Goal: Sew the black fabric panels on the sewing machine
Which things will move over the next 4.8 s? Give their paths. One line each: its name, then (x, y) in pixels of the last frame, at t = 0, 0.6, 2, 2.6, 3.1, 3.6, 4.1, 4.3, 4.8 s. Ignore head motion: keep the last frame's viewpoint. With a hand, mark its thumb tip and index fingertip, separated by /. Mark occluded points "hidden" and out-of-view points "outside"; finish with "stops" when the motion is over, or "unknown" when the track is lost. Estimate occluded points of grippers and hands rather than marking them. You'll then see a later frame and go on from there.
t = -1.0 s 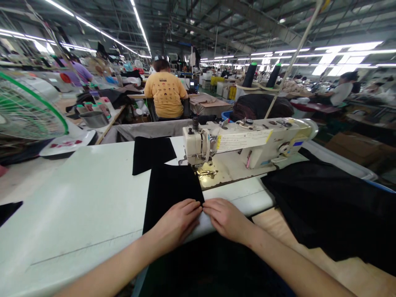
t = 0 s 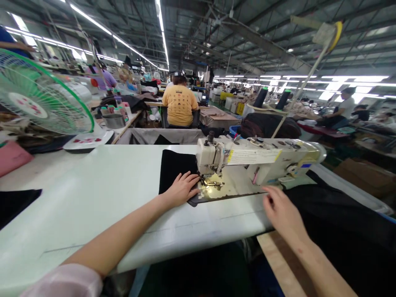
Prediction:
black fabric panel: (177, 167) (163, 163) stops
black fabric panel: hidden (339, 225) (214, 213) outside (276, 148) (206, 245) (199, 209) (199, 213) (202, 221)
left hand: (198, 189)/(200, 179) (193, 199)/(198, 193) (204, 205)/(207, 188) outside/(255, 256) (199, 145)/(203, 141) (173, 264)/(179, 264) (183, 189)/(182, 188) (180, 193)/(181, 193) (172, 197)/(174, 199)
right hand: (265, 197)/(260, 190) (319, 215)/(312, 215) (211, 243)/(215, 207) (307, 281)/(272, 274) (336, 181)/(322, 189) (253, 274)/(242, 270) (221, 194)/(223, 196) (221, 197)/(225, 198) (231, 203)/(229, 197)

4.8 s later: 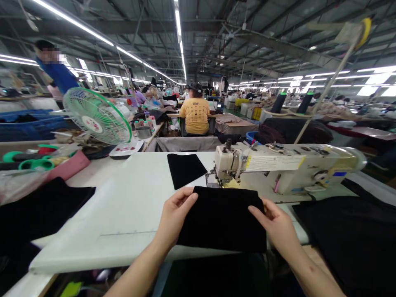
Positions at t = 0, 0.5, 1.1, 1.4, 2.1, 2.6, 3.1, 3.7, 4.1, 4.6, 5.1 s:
black fabric panel: (223, 219) (231, 215) (230, 209) (227, 214) (227, 216) (197, 236) (202, 220) (203, 218) (202, 204) (200, 179) (196, 174)
left hand: (197, 195)/(198, 197) (200, 195)/(196, 192) (199, 190)/(195, 195) (199, 190)/(189, 189) (190, 193)/(183, 194) (214, 187)/(215, 187) (218, 187)/(218, 184) (219, 185)/(218, 179) (223, 242)/(234, 235) (221, 206)/(225, 200) (219, 192)/(221, 184)
right hand: (251, 206)/(248, 200) (270, 200)/(266, 197) (271, 201)/(271, 198) (271, 199)/(271, 199) (272, 204)/(277, 201) (234, 248)/(232, 245) (239, 243)/(232, 244) (238, 242)/(229, 241) (237, 238)/(226, 233) (228, 202)/(223, 202) (232, 209)/(227, 205)

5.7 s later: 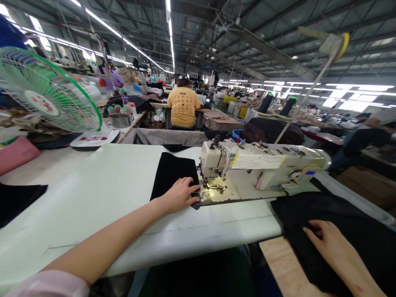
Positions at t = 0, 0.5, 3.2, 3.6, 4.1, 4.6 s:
black fabric panel: hidden (351, 236) (196, 234) (192, 211) (199, 229) (207, 225)
right hand: (307, 226)/(308, 225) (315, 225)/(312, 226) (234, 251)/(231, 258) (212, 196)/(216, 198) (235, 208)/(231, 205) (247, 207)/(245, 202)

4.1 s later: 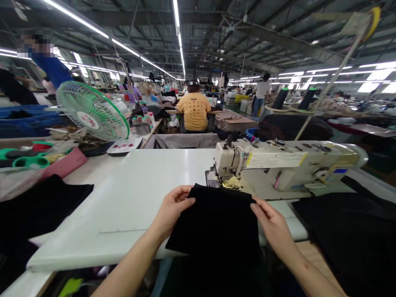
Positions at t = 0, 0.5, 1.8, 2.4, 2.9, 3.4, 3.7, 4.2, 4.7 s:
black fabric panel: (217, 223) (224, 218) (223, 220) (194, 233) (201, 221) (201, 217) (201, 203) (199, 176) (196, 171)
left hand: (196, 201)/(194, 195) (197, 193)/(195, 190) (200, 195)/(185, 198) (214, 182)/(215, 181) (216, 184)/(216, 182) (217, 184)/(217, 178) (222, 240)/(231, 234) (222, 203)/(224, 198) (219, 189)/(219, 181)
right hand: (251, 205)/(247, 202) (263, 204)/(261, 199) (269, 200)/(270, 202) (232, 251)/(227, 248) (240, 240)/(233, 243) (241, 241)/(230, 237) (241, 239)/(228, 230) (229, 201)/(223, 198) (240, 202)/(233, 195)

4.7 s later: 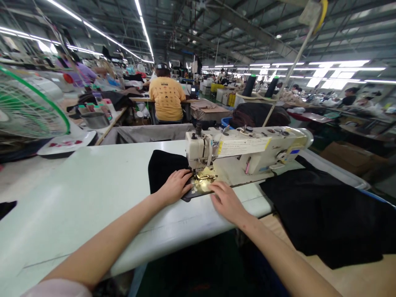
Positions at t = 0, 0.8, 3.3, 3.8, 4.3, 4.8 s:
black fabric panel: (166, 167) (165, 210) (160, 201) stops
small metal bobbin case: hidden hidden (207, 271) (226, 249) (232, 239) (223, 256)
dark thread snips: hidden hidden (229, 198) (230, 207) (231, 219) (234, 237)
left hand: (192, 184)/(193, 175) (185, 182)/(188, 174) (208, 258)/(209, 267) (223, 237)/(219, 241) (230, 232)/(227, 238) (223, 266)/(218, 244)
right hand: (213, 194)/(206, 188) (200, 218)/(191, 210) (224, 193)/(220, 194) (230, 235)/(229, 240) (236, 216)/(232, 219) (228, 258)/(218, 251)

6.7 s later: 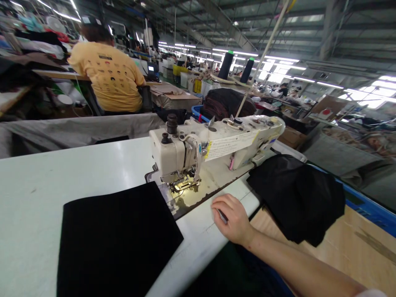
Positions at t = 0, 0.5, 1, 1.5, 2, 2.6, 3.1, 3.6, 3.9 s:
black fabric panel: (114, 243) (114, 243) (114, 243) (137, 277) (146, 270) (145, 250) (134, 201) (126, 183) (124, 180)
right hand: (216, 211)/(211, 211) (217, 211)/(212, 213) (195, 259)/(183, 250) (206, 288)/(194, 292) (212, 275)/(204, 280) (217, 279)/(203, 277) (188, 228)/(182, 227) (188, 217)/(182, 210) (262, 200)/(254, 192)

